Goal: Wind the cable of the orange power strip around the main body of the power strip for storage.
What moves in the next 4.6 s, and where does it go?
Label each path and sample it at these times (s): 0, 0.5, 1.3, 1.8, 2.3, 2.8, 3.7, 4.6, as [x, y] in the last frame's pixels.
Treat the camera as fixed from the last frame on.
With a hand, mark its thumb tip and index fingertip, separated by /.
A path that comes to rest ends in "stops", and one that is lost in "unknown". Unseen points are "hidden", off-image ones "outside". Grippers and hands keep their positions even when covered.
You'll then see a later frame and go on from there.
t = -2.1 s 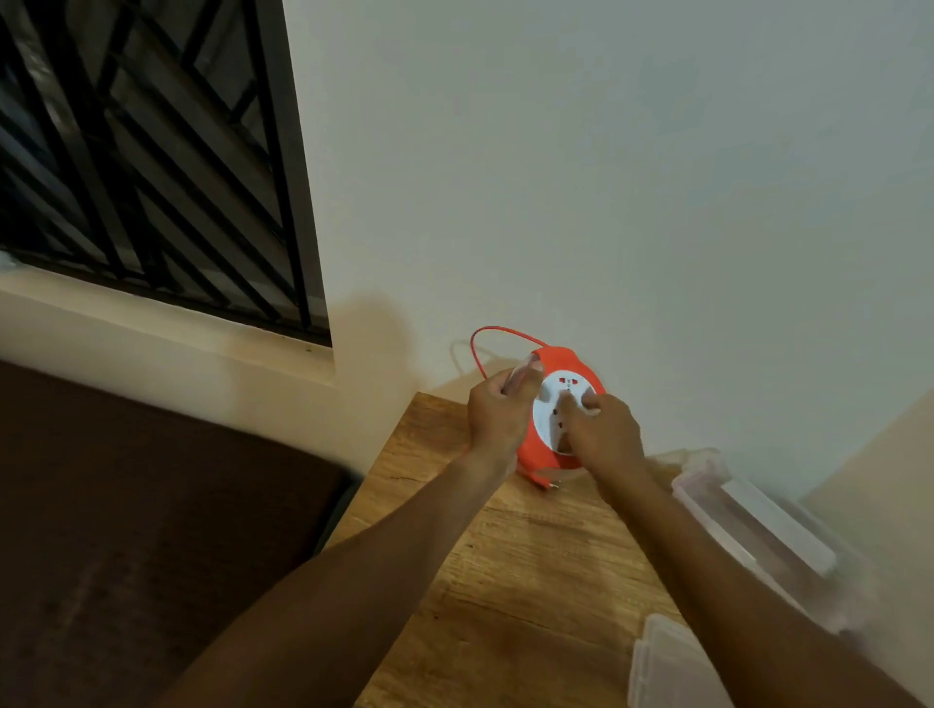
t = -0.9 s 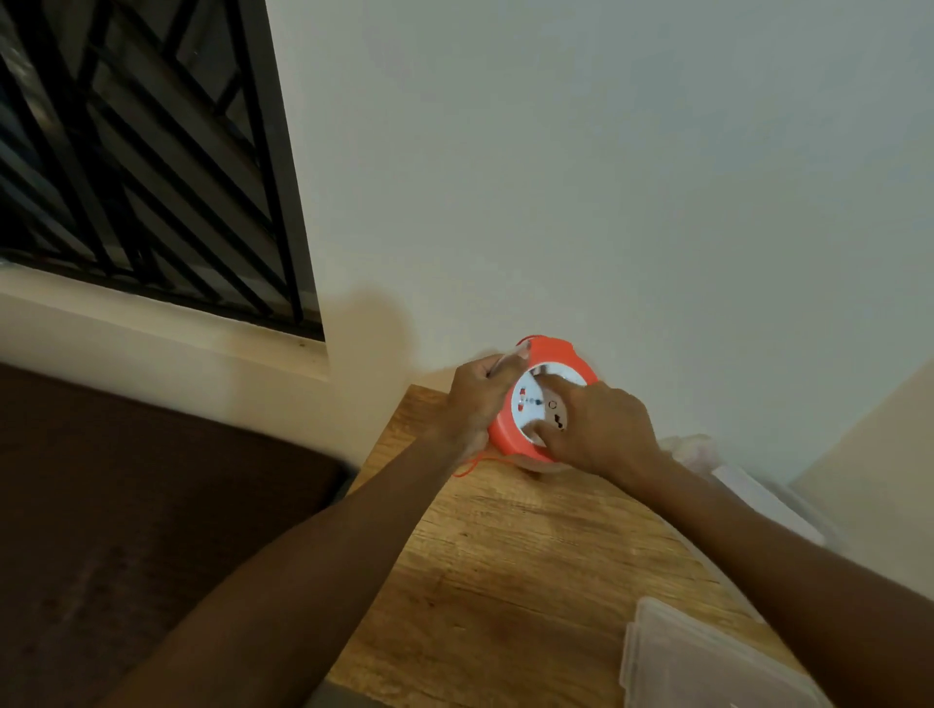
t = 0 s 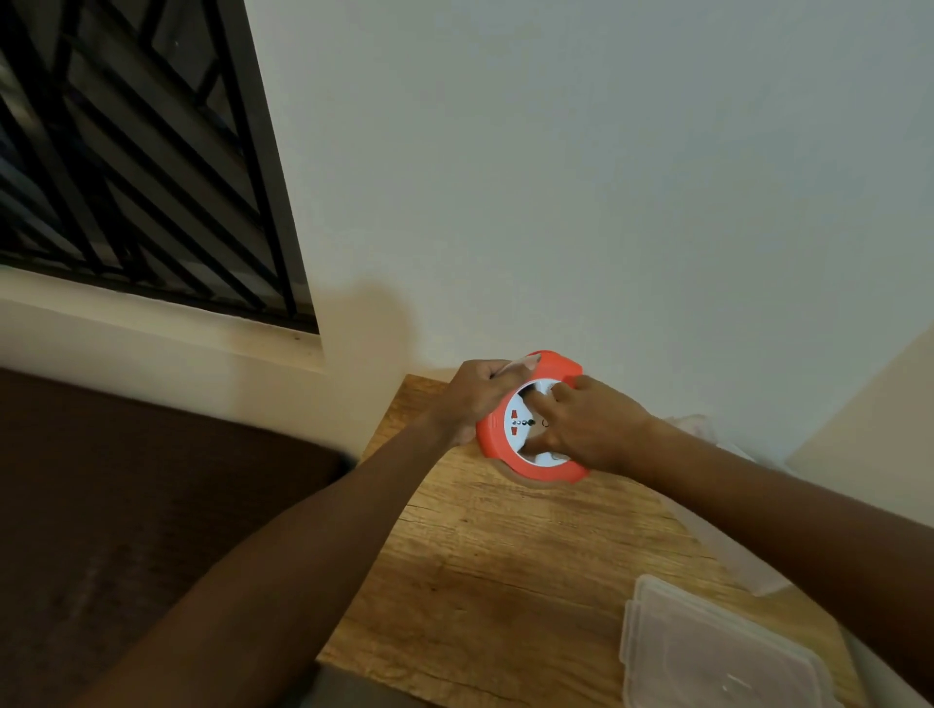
orange and white round power strip: [537, 419] [535, 395] [543, 414] [544, 421] [537, 439] [541, 393] [523, 426] [509, 408]
left hand: [533, 364]/[537, 383] [526, 345]/[529, 366] [531, 362]/[536, 376] [546, 363]/[547, 373] [543, 374]/[545, 383] [522, 350]/[528, 359] [519, 364]/[526, 377] [501, 348]/[505, 360]
right hand: [560, 452]/[514, 441] [529, 425]/[507, 371] [549, 429]/[543, 396] [562, 454]/[521, 433] [558, 448]/[514, 438] [520, 399]/[544, 361] [578, 462]/[518, 436] [501, 434]/[486, 376]

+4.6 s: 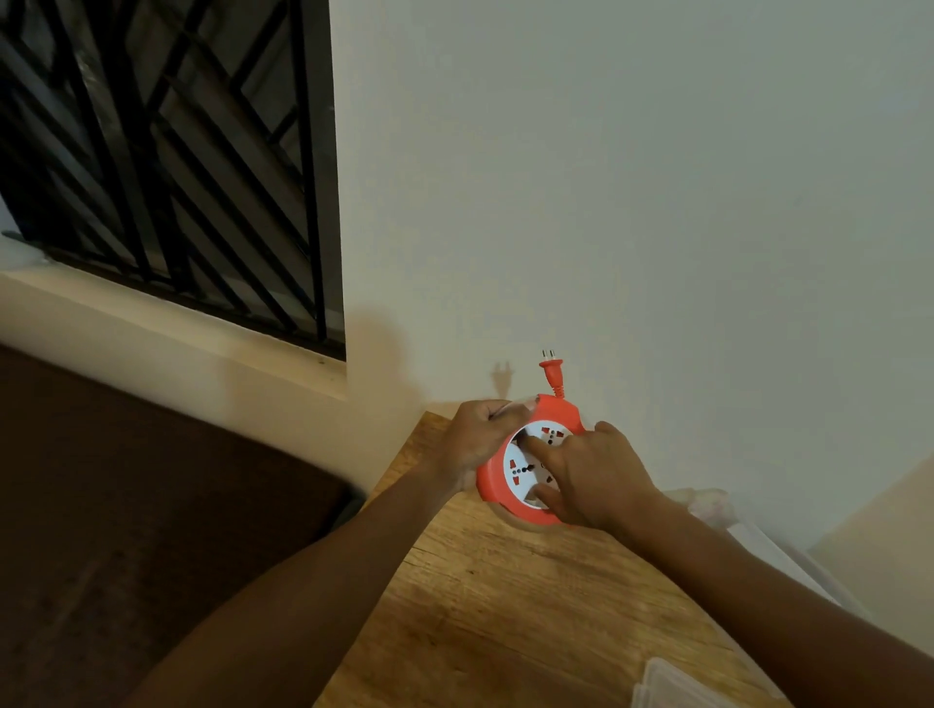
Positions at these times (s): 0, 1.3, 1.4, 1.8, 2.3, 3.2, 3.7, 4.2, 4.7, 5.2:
orange and white round power strip: [534, 463] [501, 474] [498, 475] [479, 514] [470, 543] [464, 557] [504, 547] [682, 525] [545, 529] [476, 529]
left hand: [532, 401]/[534, 413] [490, 435]/[500, 442] [488, 437]/[499, 443] [471, 483]/[477, 479] [454, 516]/[459, 497] [439, 549]/[434, 523] [471, 537]/[471, 514] [622, 499]/[625, 474] [501, 499]/[512, 495] [439, 525]/[440, 502]
right hand: [523, 489]/[513, 427] [524, 498]/[543, 483] [524, 501]/[544, 485] [514, 550]/[525, 526] [512, 591]/[514, 551] [507, 586]/[509, 559] [541, 586]/[542, 560] [690, 548]/[696, 538] [564, 559]/[562, 533] [510, 556]/[510, 534]

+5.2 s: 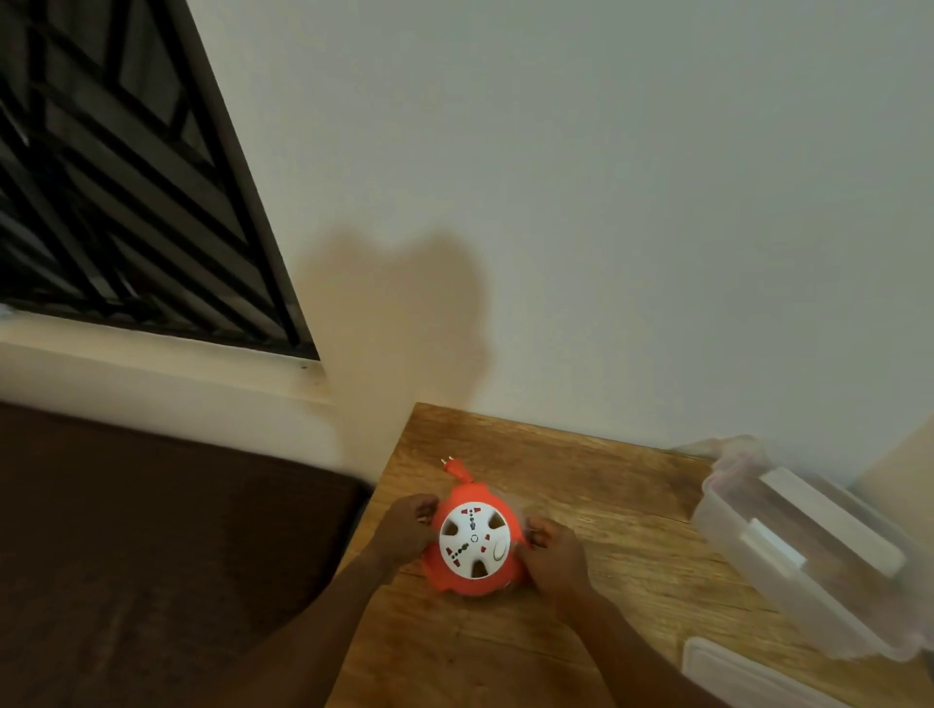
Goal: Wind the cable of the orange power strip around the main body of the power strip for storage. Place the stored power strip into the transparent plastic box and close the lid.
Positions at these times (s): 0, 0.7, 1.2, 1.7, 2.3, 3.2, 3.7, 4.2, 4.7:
orange and white round power strip: [474, 540] [498, 546] [498, 546] [498, 546] [498, 546] [498, 546] [498, 546] [498, 546] [486, 548]
transparent plastic box: [817, 555] [817, 555] [805, 548] [718, 507] [624, 500] [639, 514] stops
transparent plastic lid: [752, 683] [752, 683] [752, 683] [752, 683] [752, 683] [752, 683] [693, 691] [626, 666] [627, 645]
left hand: [442, 533]/[440, 504] [548, 471]/[549, 449] [753, 473]/[718, 441] [626, 444]/[632, 454] [537, 489]/[542, 473] [621, 622]/[630, 628] [583, 621]/[592, 607] [543, 624]/[540, 596] [466, 525]/[462, 507]
right hand: [522, 553]/[519, 528] [676, 531]/[683, 502] outside [822, 567]/[830, 543] [720, 536]/[726, 508] outside outside/[791, 695] [717, 679]/[716, 651] [544, 604]/[540, 568]

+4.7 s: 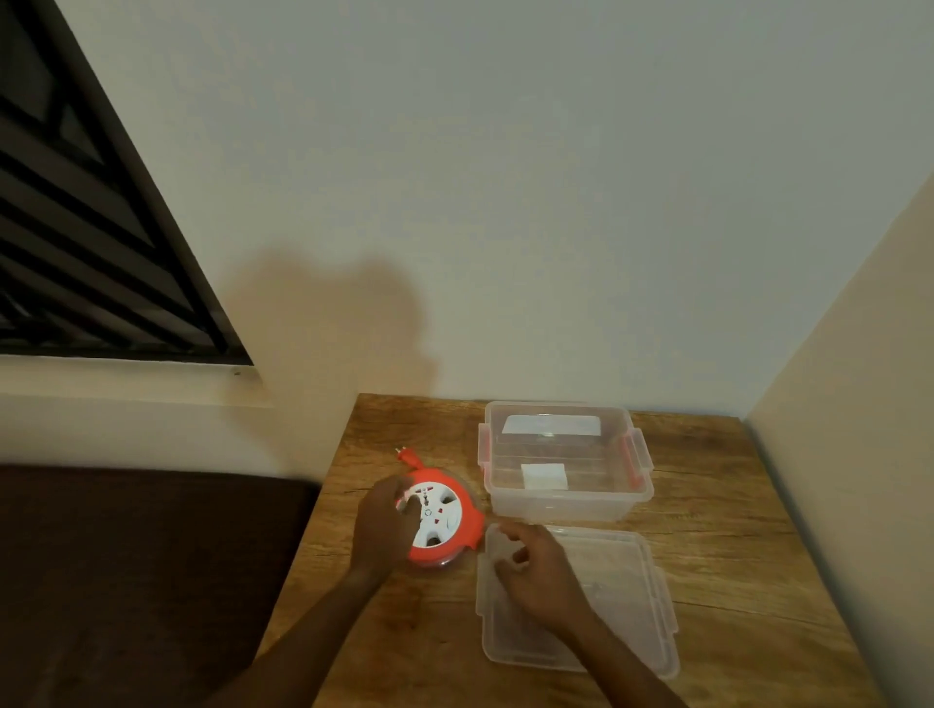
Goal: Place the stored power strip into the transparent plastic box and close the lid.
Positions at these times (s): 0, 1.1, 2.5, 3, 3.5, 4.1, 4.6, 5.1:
orange and white round power strip: [433, 515] [402, 476] [580, 477] [592, 471] [584, 470] stops
left hand: [415, 500]/[410, 484] [395, 445]/[397, 426] [554, 452]/[543, 435] [551, 437]/[525, 404] [564, 482]/[527, 437] [523, 443]/[522, 452] [470, 547]/[468, 570] [469, 537]/[473, 552]
right hand: [492, 557]/[485, 525] [439, 484]/[446, 464] [601, 461]/[599, 456] [600, 448]/[593, 437] [593, 447]/[591, 432] [620, 442]/[623, 430] [668, 582]/[662, 594] [665, 571]/[670, 588]

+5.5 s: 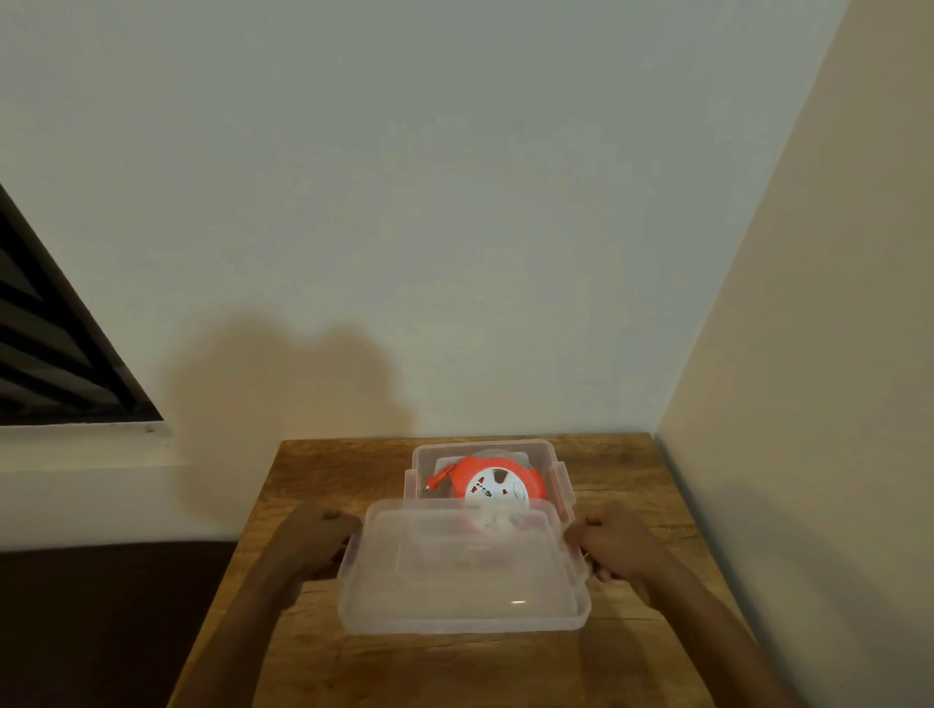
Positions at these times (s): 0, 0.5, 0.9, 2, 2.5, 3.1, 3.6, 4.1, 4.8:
orange and white round power strip: [495, 489] [495, 489] [495, 489] [495, 489] [495, 489] [495, 489] [495, 489] [495, 489] [518, 487]
transparent plastic box: [487, 485] [487, 485] [487, 485] [487, 485] [487, 485] [487, 485] [487, 485] [486, 500] [515, 499]
transparent plastic lid: [464, 565] [484, 413] [491, 470] [489, 489] [489, 488] [489, 488] [489, 488] [486, 487] [514, 471]
left hand: [353, 529]/[353, 550] [388, 384]/[404, 390] [404, 486]/[406, 470] [404, 509]/[399, 492] [417, 514]/[420, 500] [422, 511]/[425, 498] [414, 502]/[421, 486] [418, 488]/[414, 484] [429, 480]/[441, 486]
right hand: [569, 537]/[567, 550] [582, 410]/[575, 411] [570, 458]/[571, 444] [558, 491]/[559, 471] [570, 500]/[550, 498] [559, 499]/[564, 482] [560, 491]/[564, 470] [558, 491]/[563, 471] [587, 475]/[586, 468]

